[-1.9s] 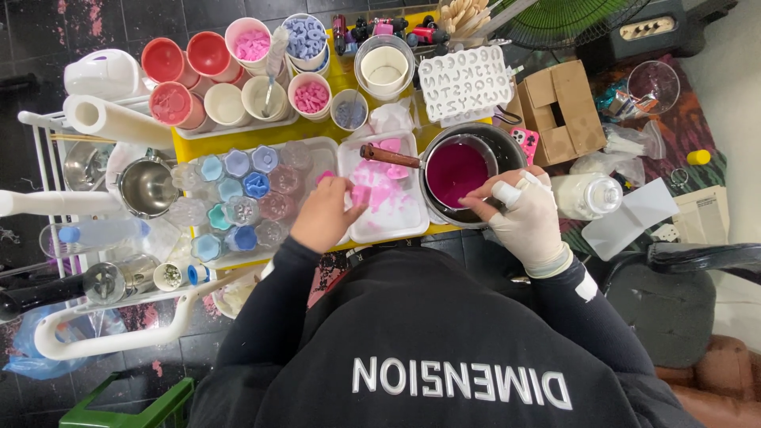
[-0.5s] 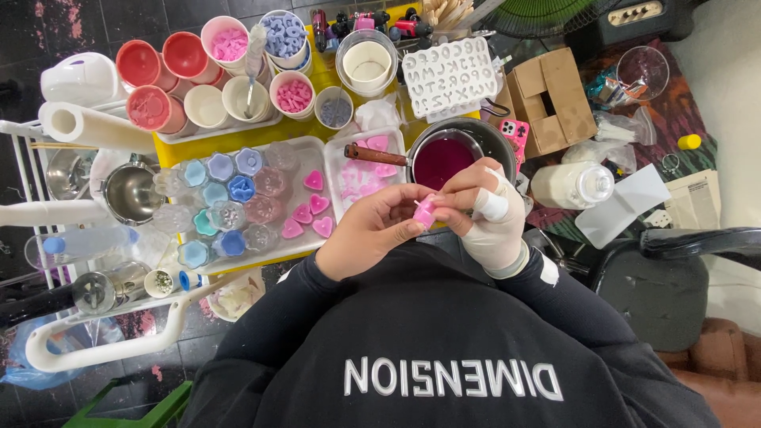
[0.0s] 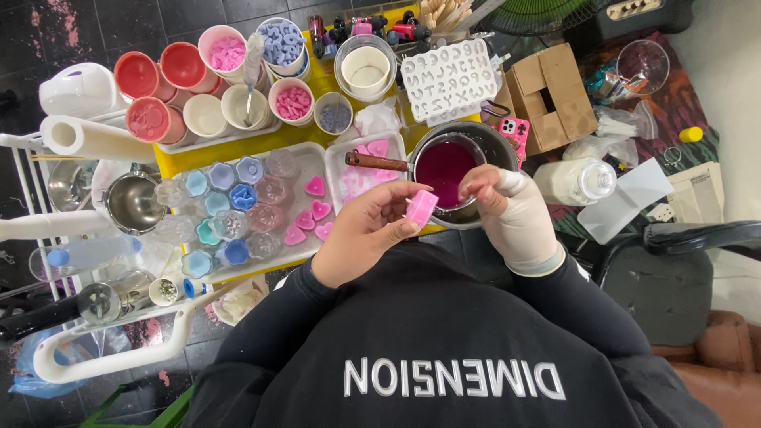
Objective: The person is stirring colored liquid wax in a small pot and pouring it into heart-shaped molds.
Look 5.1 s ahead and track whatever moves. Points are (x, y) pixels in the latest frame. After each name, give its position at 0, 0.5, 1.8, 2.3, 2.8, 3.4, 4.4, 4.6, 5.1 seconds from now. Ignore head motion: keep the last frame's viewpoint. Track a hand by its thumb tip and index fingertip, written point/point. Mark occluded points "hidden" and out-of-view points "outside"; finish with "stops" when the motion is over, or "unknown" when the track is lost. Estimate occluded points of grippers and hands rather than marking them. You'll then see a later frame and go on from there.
pink heart-shaped candle: (420, 208) (420, 203) (392, 177) (392, 148) (391, 146) (390, 145) (389, 144) (394, 151) (395, 176)
left hand: (415, 223)/(425, 190) (417, 221)/(422, 191) (401, 192)/(385, 166) (404, 162)/(384, 137) (403, 163)/(381, 137) (403, 162)/(382, 136) (400, 159)/(380, 133) (407, 170)/(386, 138) (403, 195)/(389, 159)
right hand: (484, 194)/(473, 193) (478, 220)/(454, 188) (465, 231)/(476, 156) (467, 233)/(476, 165) (475, 233)/(471, 166) (481, 199)/(508, 114) (499, 165)/(530, 77) (627, 152)/(543, 119) (616, 164)/(514, 157)

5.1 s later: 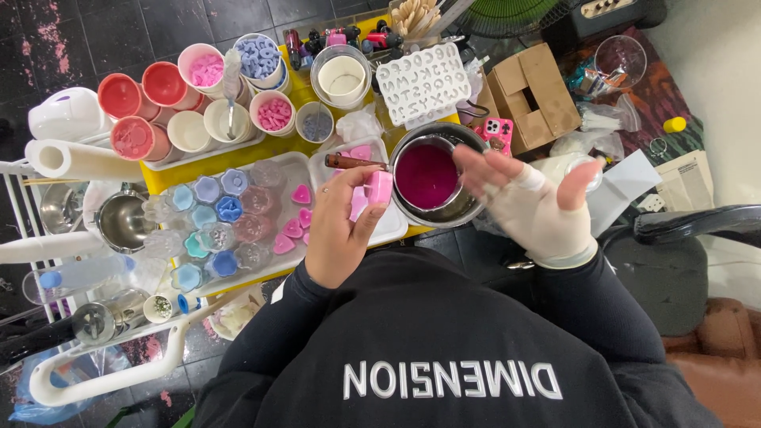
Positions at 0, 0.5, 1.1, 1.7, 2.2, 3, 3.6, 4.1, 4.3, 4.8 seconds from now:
pink heart-shaped candle: (379, 187) (379, 158) (381, 156) (382, 164) (393, 195) (411, 210) (432, 240) (461, 214) (480, 210) (481, 198)
left hand: (387, 204)/(373, 170) (390, 174)/(374, 148) (391, 174)/(373, 145) (395, 182)/(375, 146) (403, 213)/(387, 176) (389, 207)/(415, 199) (404, 238)/(438, 220) (379, 161)/(369, 142) (377, 172)/(365, 154) (378, 180)/(358, 175)
right hand: (594, 166)/(495, 163) (486, 224)/(457, 177) (504, 215)/(478, 187) (608, 154)/(498, 157) (464, 174)/(471, 170) (453, 183)/(445, 190) (450, 277)/(413, 215) (449, 241)/(465, 196) (463, 233)/(484, 195) (465, 221)/(484, 181)

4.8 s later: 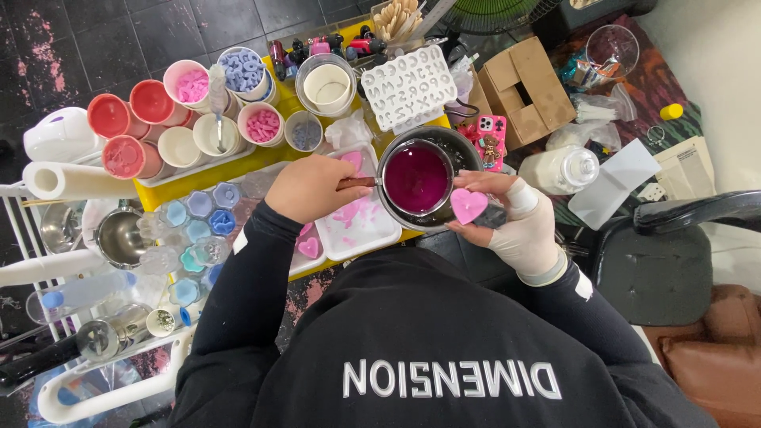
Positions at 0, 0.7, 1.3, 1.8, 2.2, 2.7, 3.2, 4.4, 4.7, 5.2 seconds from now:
pink heart-shaped candle: (468, 206) (500, 186) (527, 179) (516, 178) (508, 179) (502, 179) (490, 178) (497, 186) (460, 193) (422, 208)
small steel pot with wooden handle: (416, 178) (416, 180) (421, 177) (416, 188) (410, 187) (397, 208) (359, 237) (382, 222) (353, 211) (346, 173)
left hand: (367, 191)/(347, 187) (370, 198)/(357, 205) (371, 203)/(367, 215) (366, 219)/(364, 223) (362, 214)/(361, 227) (344, 239)/(346, 245) (310, 272)/(312, 271) (333, 257)/(335, 259) (302, 261)/(310, 257) (305, 240)/(313, 236)
right hand: (454, 229)/(469, 188) (476, 209)/(501, 169) (502, 201)/(531, 163) (494, 199)/(516, 164) (488, 200)/(510, 166) (482, 201)/(502, 165) (472, 203)/(491, 165) (476, 209)/(494, 162) (445, 217)/(457, 178) (408, 232)/(425, 194)

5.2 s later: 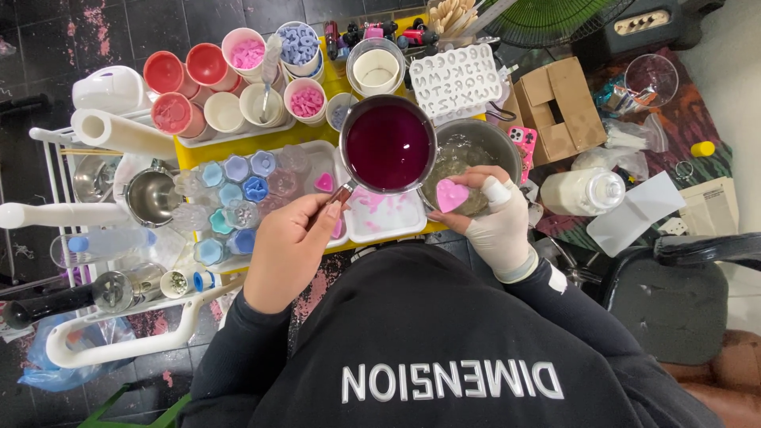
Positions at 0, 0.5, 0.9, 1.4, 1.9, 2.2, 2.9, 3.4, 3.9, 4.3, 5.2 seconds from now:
pink heart-shaped candle: (451, 195) (442, 191) (436, 189) (435, 189) (435, 188) (436, 187) (436, 188) (435, 188) (428, 187) (426, 186) (417, 194)
small steel pot with wooden handle: (388, 144) (393, 138) (393, 137) (395, 136) (395, 134) (397, 133) (397, 133) (397, 134) (389, 133) (385, 133) (365, 137)
left hand: (334, 208)/(341, 207) (343, 205)/(347, 203) (344, 206)/(345, 201) (345, 208)/(345, 201) (346, 205)/(345, 199) (346, 206)/(344, 198) (346, 205)/(344, 197) (347, 204)/(345, 196) (341, 205)/(338, 193) (338, 205)/(334, 194) (319, 208)/(321, 202)
right hand: (432, 218)/(455, 181) (423, 213)/(443, 180) (417, 211)/(440, 179) (417, 210)/(437, 179) (416, 209)/(438, 178) (417, 209)/(438, 177) (418, 209)/(438, 177) (417, 210)/(438, 178) (412, 210)/(430, 179) (409, 209)/(423, 178) (403, 220)/(420, 184)

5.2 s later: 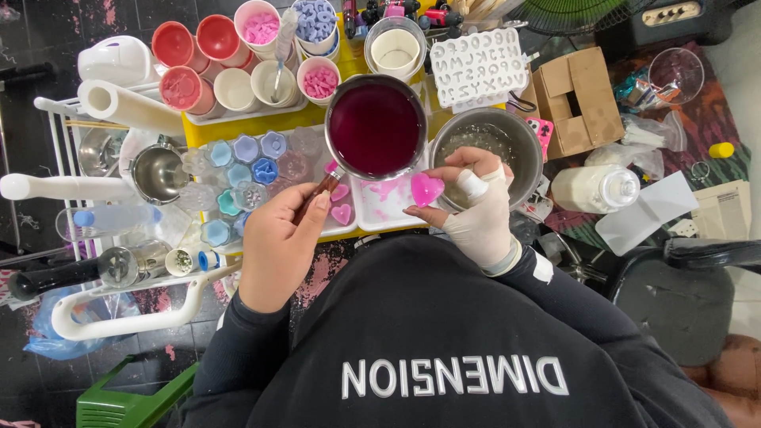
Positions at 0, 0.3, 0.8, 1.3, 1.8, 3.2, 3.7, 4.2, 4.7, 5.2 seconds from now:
small steel pot with wooden handle: (376, 126) (371, 131) (366, 132) (369, 134) (370, 131) (393, 119) (391, 124) stops
left hand: (325, 197)/(326, 191) (320, 202)/(322, 195) (316, 204)/(318, 197) (318, 204)/(321, 199) (318, 198)/(323, 191) (331, 182)/(334, 178) (330, 189)/(331, 184) (329, 192)/(329, 185) stops

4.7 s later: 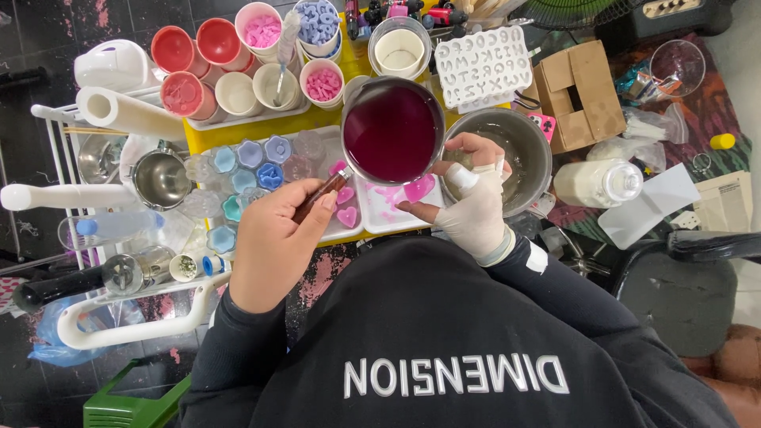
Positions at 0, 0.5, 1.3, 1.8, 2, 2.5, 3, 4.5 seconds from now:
pink heart-shaped candle: (419, 188) (418, 188) (417, 186) (419, 187) (418, 187) (418, 186) (413, 191) (461, 195)
small steel pot with wooden handle: (392, 130) (391, 130) (387, 126) (362, 114) (362, 117) (361, 121) (365, 126) (471, 135)
left hand: (332, 198)/(329, 190) (329, 199)/(326, 191) (324, 196)/(327, 188) (307, 189)/(314, 184) (309, 189)/(314, 186) (309, 189)/(314, 186) (313, 191)/(319, 189) (405, 170)/(409, 172)
right hand: (403, 206)/(426, 173) (403, 207)/(425, 172) (402, 208)/(423, 173) (403, 212)/(423, 175) (403, 212)/(423, 174) (401, 213)/(421, 173) (399, 219)/(416, 179) (444, 225)/(466, 181)

